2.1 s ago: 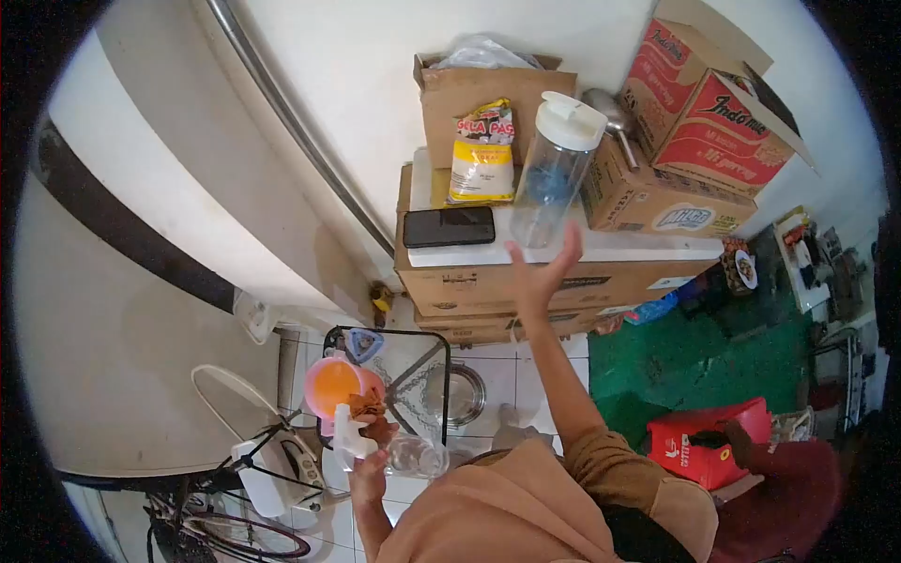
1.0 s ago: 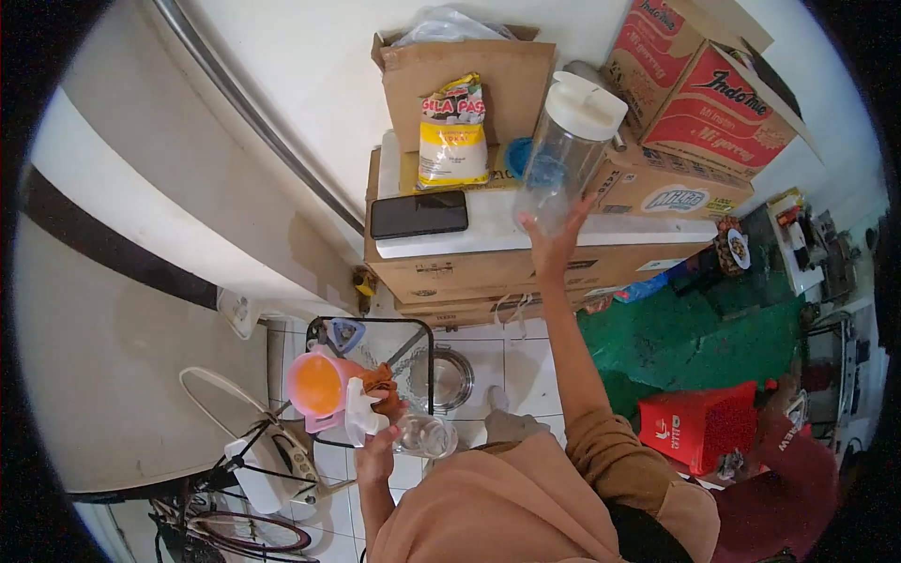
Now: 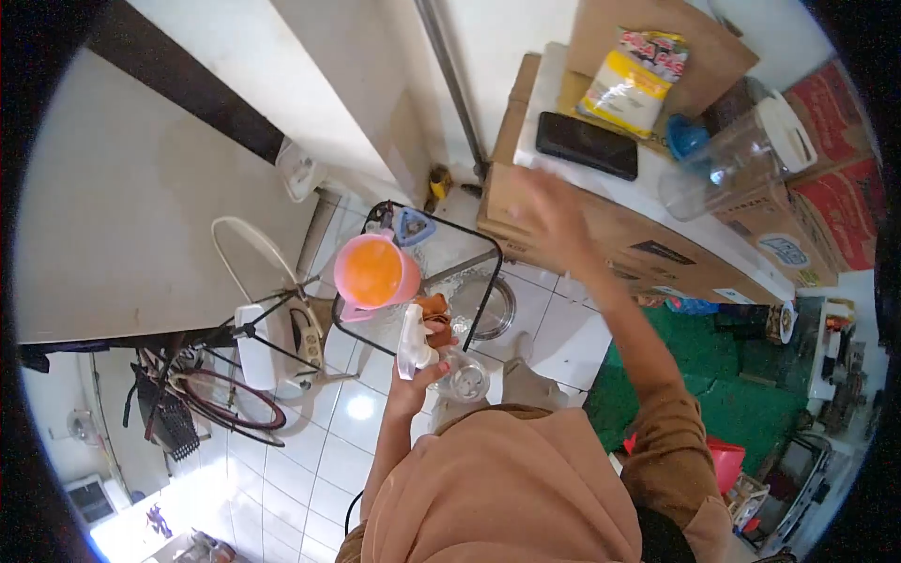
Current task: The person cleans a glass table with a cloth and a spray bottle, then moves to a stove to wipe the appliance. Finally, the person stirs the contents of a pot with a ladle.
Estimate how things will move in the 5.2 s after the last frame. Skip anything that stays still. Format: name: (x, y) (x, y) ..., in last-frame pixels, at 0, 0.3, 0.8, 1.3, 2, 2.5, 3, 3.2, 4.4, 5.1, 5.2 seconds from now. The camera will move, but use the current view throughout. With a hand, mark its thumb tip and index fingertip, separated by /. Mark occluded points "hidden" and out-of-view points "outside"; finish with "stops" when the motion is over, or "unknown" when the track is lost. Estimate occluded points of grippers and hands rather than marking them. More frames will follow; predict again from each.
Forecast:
clear spray bottle with white trigger: (442, 366) (448, 363) (461, 349) (456, 318) (459, 299) (471, 325) (452, 361) (437, 365) (410, 371) stops
orange cloth: (434, 312) (443, 318) (520, 303) (514, 323) (510, 324) (508, 328) (493, 331) (480, 313) (450, 239) (431, 276) (432, 265)
left hand: (446, 369)/(436, 325) (450, 363)/(446, 330) (461, 331)/(461, 321) (454, 292)/(453, 301) (458, 270)/(456, 275) (477, 304)/(468, 304) (465, 344)/(455, 341) (443, 348)/(438, 348) (410, 359)/(398, 348) stops
right hand: (512, 215)/(509, 184) (457, 336)/(447, 312) (528, 307)/(528, 298) (524, 321)/(523, 318) (521, 320)/(521, 319) (517, 326)/(518, 323) (505, 330)/(505, 327) (489, 307)/(491, 305) (447, 258)/(440, 250) (431, 286)/(422, 281) (437, 278)/(427, 271)

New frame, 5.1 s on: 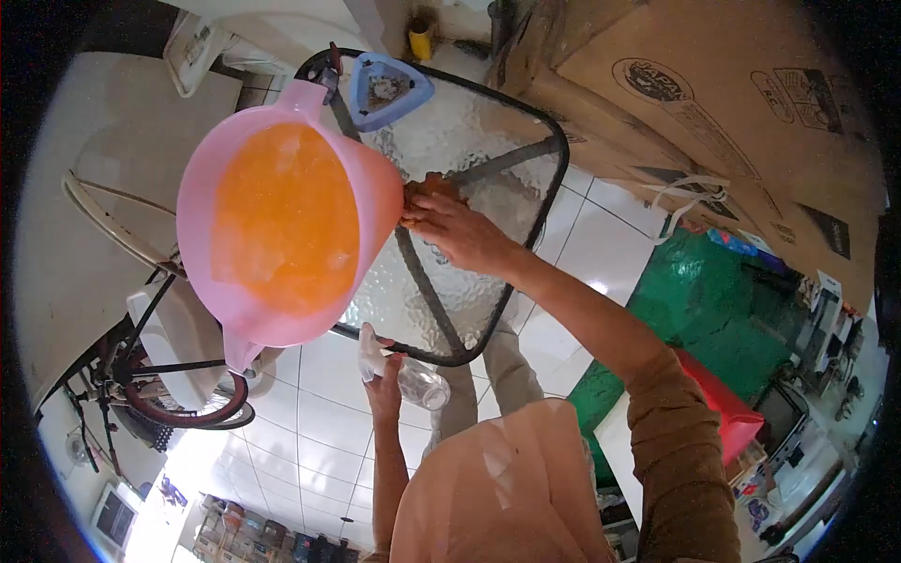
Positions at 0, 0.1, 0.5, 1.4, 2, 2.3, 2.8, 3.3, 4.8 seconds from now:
clear spray bottle with white trigger: (403, 374) (404, 374) (402, 374) (402, 375) (401, 375) (401, 378) (401, 375) (401, 375) (328, 411)
orange cloth: (429, 197) (431, 170) (546, 200) (543, 158) (480, 125) (457, 310) (432, 125) (420, 133) (354, 319)
left hand: (397, 356)/(369, 329) (397, 356)/(368, 328) (395, 356)/(369, 331) (395, 357)/(368, 330) (395, 358)/(369, 330) (397, 359)/(372, 330) (395, 360)/(368, 329) (397, 358)/(367, 329) (321, 400)/(317, 388)
right hand: (431, 218)/(411, 209) (442, 197)/(421, 186) (548, 222)/(540, 202) (526, 190)/(524, 176) (483, 146)/(470, 134) (467, 313)/(447, 304) (439, 145)/(422, 135) (416, 158)/(407, 144) (368, 335)/(336, 321)

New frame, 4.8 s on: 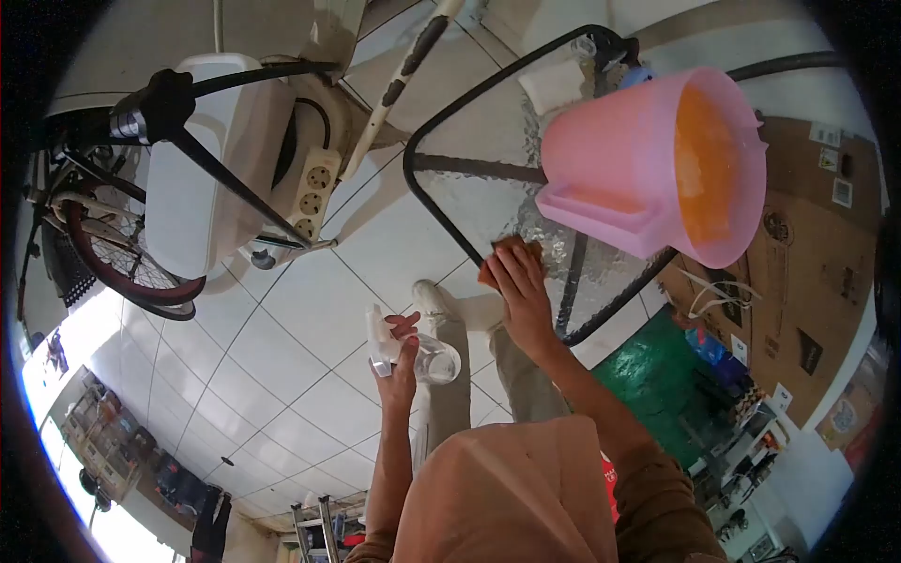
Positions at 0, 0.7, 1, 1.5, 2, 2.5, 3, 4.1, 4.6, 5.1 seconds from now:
clear spray bottle with white trigger: (412, 353) (371, 322) (375, 317) (398, 327) (494, 363) (559, 360) (576, 312) (601, 362) (576, 339) (562, 312)
orange cloth: (510, 260) (458, 139) (459, 210) (481, 199) (662, 236) (642, 234) (675, 221) (665, 213) (692, 214) (691, 221)
left hand: (414, 337)/(402, 319) (378, 314)/(364, 291) (388, 312)/(369, 287) (411, 320)/(385, 292) (511, 363)/(487, 326) (583, 367)/(571, 320) (620, 296)/(595, 268) (625, 371)/(624, 293) (603, 369)/(580, 268) (569, 352)/(539, 253)
right hand: (507, 283)/(491, 253) (465, 168)/(454, 128) (466, 233)/(450, 200) (473, 229)/(465, 194) (646, 253)/(646, 239) (639, 251)/(640, 236) (664, 234)/(674, 219) (650, 226)/(657, 212) (686, 221)/(684, 214) (680, 231)/(677, 222)

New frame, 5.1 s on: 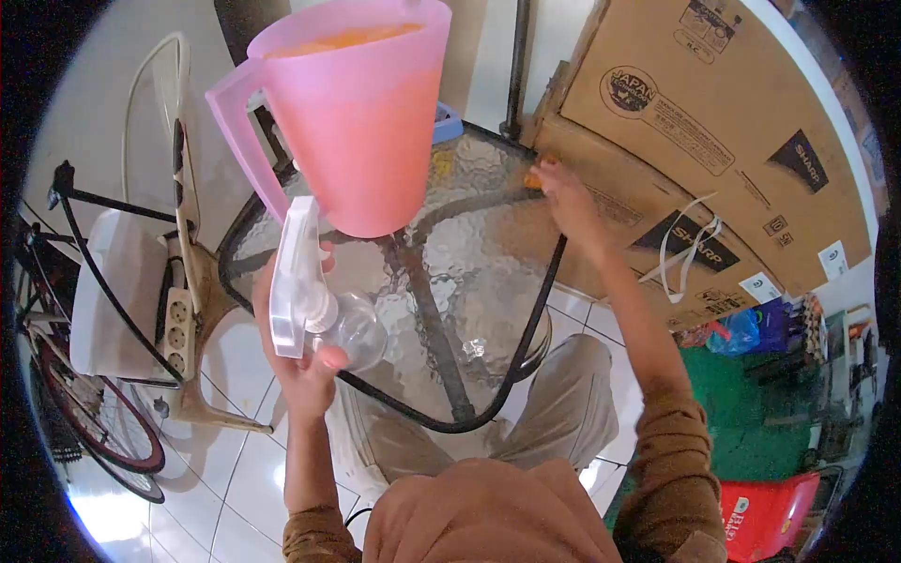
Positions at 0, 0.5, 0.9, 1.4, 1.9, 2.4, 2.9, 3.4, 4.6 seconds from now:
clear spray bottle with white trigger: (331, 317) (344, 324) (349, 325) (343, 321) (333, 322) (330, 321) (328, 322) (323, 324) (319, 324)
orange cloth: (539, 176) (491, 182) (433, 373) (397, 284) (528, 227) (550, 223) (569, 206) (557, 243) (477, 374)
left hand: (339, 358)/(281, 263) (368, 375)/(310, 311) (375, 378)/(312, 314) (368, 378)/(305, 309) (363, 381)/(289, 318) (361, 382)/(286, 313) (353, 379)/(286, 315) (358, 379)/(286, 309) (356, 370)/(274, 303)
right hand: (536, 195)/(529, 193) (499, 202)/(491, 198) (448, 403)/(442, 392) (403, 313)/(381, 299) (540, 249)/(522, 220) (553, 248)/(541, 226) (579, 229)/(564, 203) (571, 263)/(549, 247) (494, 394)/(471, 381)

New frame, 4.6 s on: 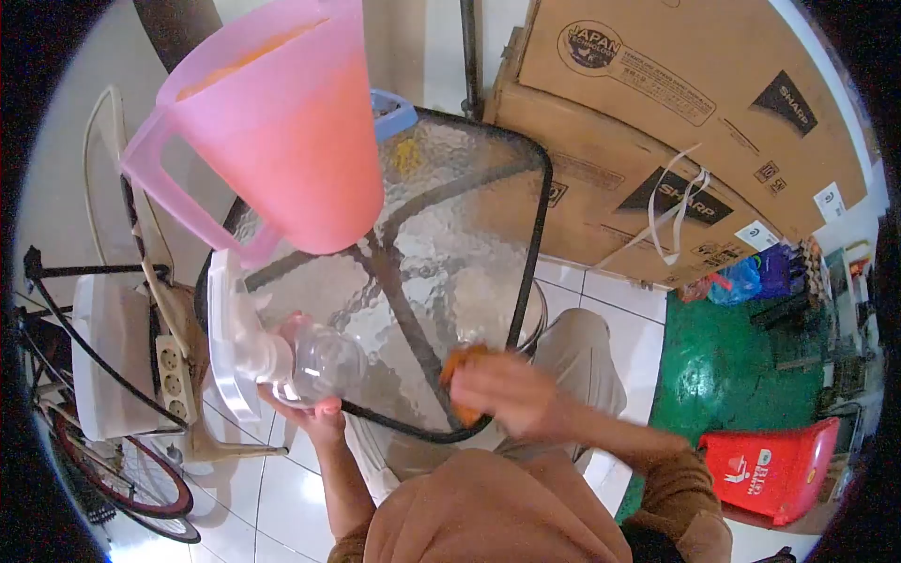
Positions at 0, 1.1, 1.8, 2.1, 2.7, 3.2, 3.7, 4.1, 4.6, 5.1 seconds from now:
clear spray bottle with white trigger: (290, 360) (248, 482) (251, 502) (245, 490) (257, 400) (276, 346) stops
orange cloth: (466, 380) (196, 321) (226, 220) (221, 346) (496, 203) (418, 337) (403, 156) (410, 128) (389, 142) (407, 124)
left hand: (332, 406)/(245, 344) (259, 511)/(224, 468) (265, 529)/(228, 491) (263, 522)/(220, 482) (295, 456)/(213, 389) (319, 379)/(231, 340) (326, 376)/(237, 341) (326, 377)/(236, 339) (321, 378)/(236, 339) (329, 376)/(235, 336)
right hand: (487, 397)/(460, 389) (202, 335)/(195, 334) (228, 228)/(222, 231) (236, 369)/(223, 372) (505, 216)/(486, 206) (445, 358)/(429, 364) (418, 173)/(401, 168) (415, 137)/(409, 129) (398, 146)/(388, 141) (420, 132)/(405, 118)

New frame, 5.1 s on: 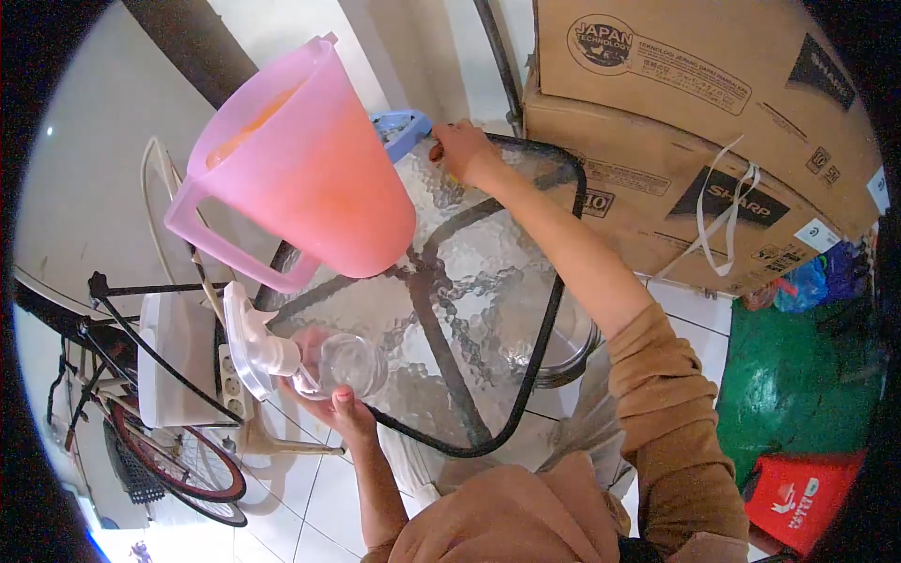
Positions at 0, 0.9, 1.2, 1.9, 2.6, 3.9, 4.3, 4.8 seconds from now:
orange cloth: (441, 146) (437, 157) (429, 152) (459, 136) (526, 274) (453, 311) stops
pink pitcher of orange drink: (307, 166) (307, 166) (307, 166) (307, 166) (307, 166) (307, 166) (295, 180) (332, 158)
left hand: (342, 389)/(276, 350) (338, 391)/(276, 354) (337, 391)/(276, 357) (342, 392)/(277, 357) (342, 392)/(281, 356) (229, 298)/(247, 260) (252, 275)/(278, 245) (262, 251)/(301, 219)
right hand: (451, 153)/(435, 141) (447, 164)/(428, 151) (439, 160)/(431, 153) (461, 144)/(454, 136) (529, 284)/(518, 282) (393, 146)/(388, 147) (379, 145)/(370, 138) (422, 128)/(399, 126)

